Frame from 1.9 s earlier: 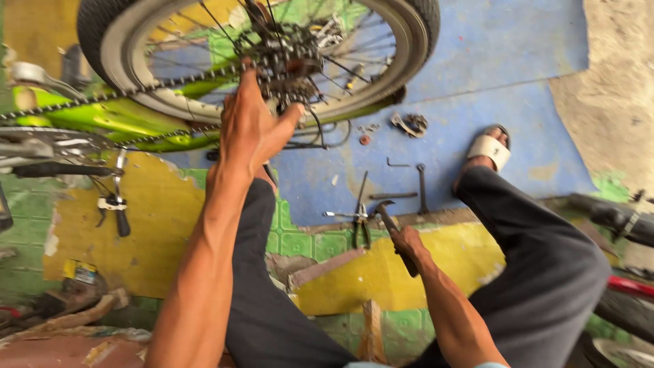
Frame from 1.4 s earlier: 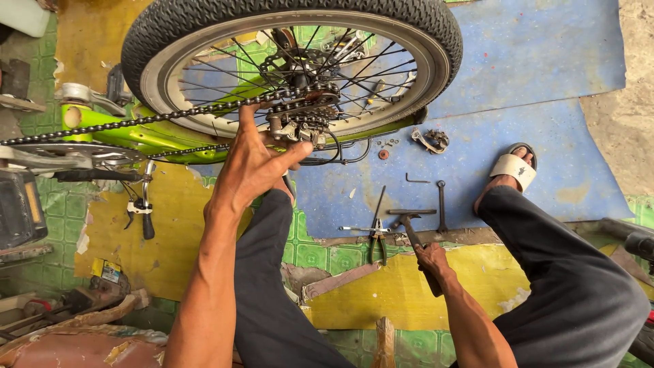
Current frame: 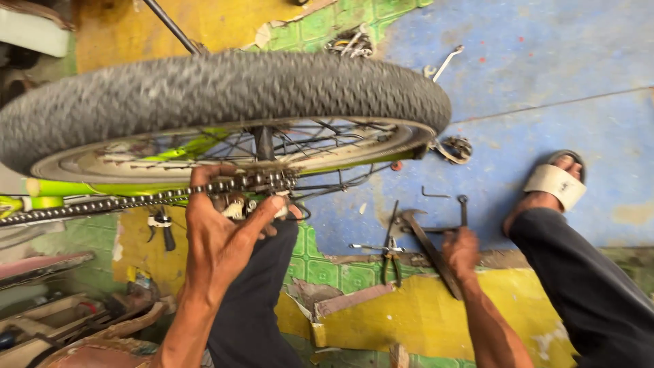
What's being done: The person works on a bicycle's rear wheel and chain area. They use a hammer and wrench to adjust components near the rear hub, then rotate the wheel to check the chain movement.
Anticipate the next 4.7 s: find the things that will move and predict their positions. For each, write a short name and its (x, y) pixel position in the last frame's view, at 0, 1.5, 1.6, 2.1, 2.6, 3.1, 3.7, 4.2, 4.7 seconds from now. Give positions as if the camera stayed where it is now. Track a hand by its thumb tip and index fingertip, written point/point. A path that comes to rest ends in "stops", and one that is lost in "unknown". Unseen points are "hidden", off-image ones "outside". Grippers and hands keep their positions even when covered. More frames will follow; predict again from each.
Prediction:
dark steel combination wrench: (464, 220) (379, 227) (359, 231) (327, 192) (324, 190) (326, 182) (331, 187) (330, 193) (331, 204)
lime green bicycle: (204, 158) (190, 150) (192, 148) (198, 150) (197, 157) (201, 158) (198, 160) (194, 163) (192, 156)
left hand: (277, 200)/(239, 174) (297, 168)/(238, 131) (301, 163)/(231, 119) (300, 149)/(246, 98) (297, 155)/(261, 117) (300, 154)/(264, 117) (308, 152)/(262, 124) (310, 163)/(243, 116) (307, 161)/(253, 121)
right hand: (445, 227)/(457, 227) (393, 235)/(399, 230) (376, 241)/(381, 234) (339, 192)/(352, 188) (339, 189)/(350, 183) (348, 179)/(353, 177) (343, 188)/(356, 188) (335, 191)/(348, 195) (332, 200)/(349, 209)

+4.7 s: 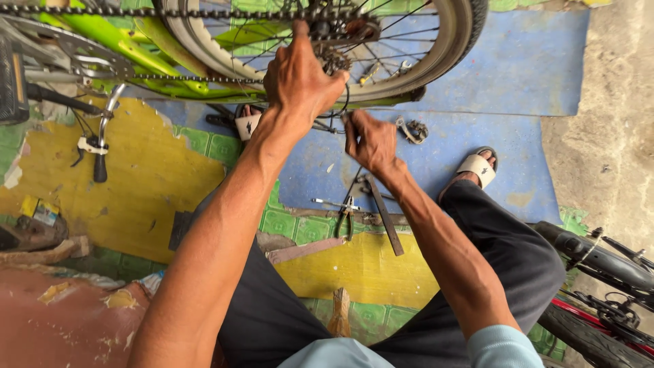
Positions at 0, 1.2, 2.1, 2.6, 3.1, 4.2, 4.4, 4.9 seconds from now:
dark steel combination wrench: (345, 119) (371, 171) (384, 191) (379, 190) hidden (407, 168) stops
lime green bicycle: (204, 56) (233, 44) (205, 58) (205, 58) (197, 47) (203, 49) (200, 53) (202, 57)
left hand: (337, 75)/(300, 27) (327, 83)/(294, 50) (312, 233)/(298, 219) (252, 212)/(209, 187) (59, 77)/outside outside outside (98, 78)/(94, 95)
right hand: (344, 119)/(355, 130) (397, 162)/(399, 168) (408, 172)/(412, 177) (388, 190)/(389, 195) (386, 171)/(395, 160) (309, 107)/(311, 107) (312, 109)/(314, 111) (315, 111)/(317, 113)

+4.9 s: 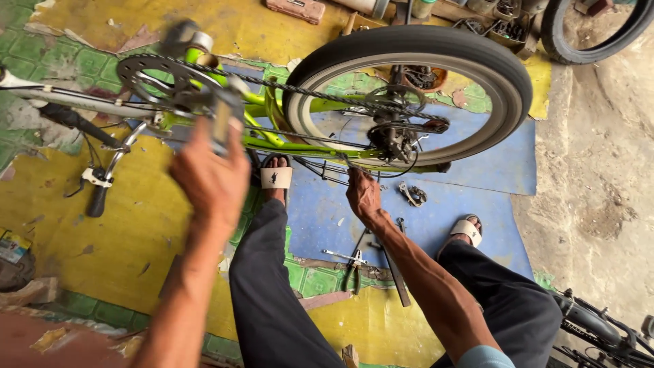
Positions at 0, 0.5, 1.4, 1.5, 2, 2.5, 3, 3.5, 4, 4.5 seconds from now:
left hand: (233, 126)/(219, 138) (223, 172)/(207, 167) (224, 173)/(209, 168) (223, 172)/(211, 170) (422, 215)/(407, 186) outside (255, 265)/(239, 258) (232, 287)/(217, 282) (244, 278)/(229, 270) (268, 287)/(254, 278)
right hand: (353, 172)/(352, 173) (353, 175)/(352, 172) (351, 176)/(352, 172) (350, 178)/(351, 173) (400, 252)/(404, 249) (412, 256)/(418, 256) (456, 248)/(461, 254) (464, 241)/(463, 237) (417, 256)/(418, 251) (409, 263)/(407, 256)

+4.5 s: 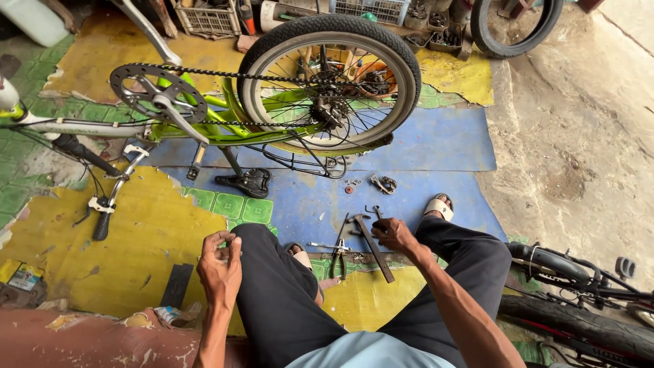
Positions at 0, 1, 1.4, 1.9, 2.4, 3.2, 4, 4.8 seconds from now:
lime green bicycle: (235, 110) (235, 110) (235, 110) (235, 110) (235, 110) (264, 100) (268, 88) (284, 100)
left hand: (239, 238)/(229, 236) (242, 236)/(233, 231) (256, 232)/(246, 226) (283, 206)/(273, 198) (345, 3)/outside (323, 47)/(297, 54) (327, 31)/(310, 35) (310, 50)/(283, 36)
right hand: (372, 228)/(372, 225) (373, 239)/(374, 237) (376, 243)/(376, 240) (376, 231)/(376, 226) (435, 139)/(437, 137) (542, 191)/(541, 199) (492, 74)/(490, 77) (428, 70)/(424, 75)

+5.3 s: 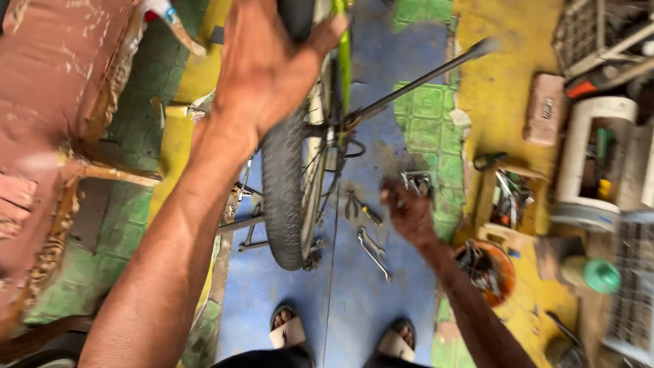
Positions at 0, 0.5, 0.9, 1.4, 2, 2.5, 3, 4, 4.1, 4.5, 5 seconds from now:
lime green bicycle: (305, 112) (318, 132) (331, 151) (314, 166) (295, 168) (302, 152) (302, 146) (306, 146) (305, 146) (304, 144) (304, 185)
silver offset ring wrench: (375, 259) (375, 259) (375, 259) (375, 259) (374, 262) (361, 249) (366, 204) (354, 202) (349, 200) (358, 190) (365, 239)
right hand: (385, 194)/(385, 185) (378, 123)/(376, 109) (390, 101)/(404, 97) (402, 116)/(398, 115) (362, 245)/(369, 239) (368, 250)/(370, 246) (383, 175)/(375, 181) (378, 130)/(372, 128) (372, 136)/(371, 119) (382, 132)/(388, 108) (381, 204)/(378, 210)

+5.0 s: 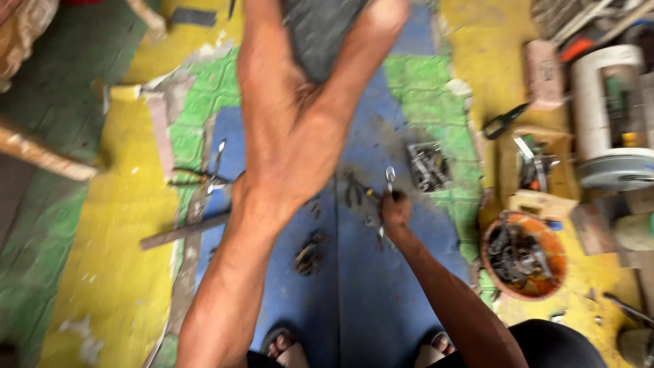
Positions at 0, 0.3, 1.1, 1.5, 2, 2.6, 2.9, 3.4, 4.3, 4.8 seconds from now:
claw hammer with dark handle: (191, 229) (191, 229) (211, 233) (272, 236) (375, 182) (396, 119) (402, 117) (413, 113) (413, 115) (416, 110)
lime green bicycle: (322, 31) outside outside outside outside outside outside outside outside outside
silver offset ring wrench: (386, 206) (370, 244) (382, 249) stops
left hand: (380, 29)/outside (217, 15)/(215, 30) (223, 233)/(213, 224) (277, 245)/(267, 239) (386, 240)/(377, 191) outside (345, 20)/outside (351, 10)/outside outside outside
right hand: (387, 186)/(384, 194) (368, 226)/(370, 229) (356, 222)/(358, 222) (325, 254)/(319, 252) (387, 157)/(367, 163) (412, 57)/(392, 63) (411, 54)/(393, 62) (417, 43)/(402, 53) (418, 53)/(404, 63) (425, 36)/(412, 51)

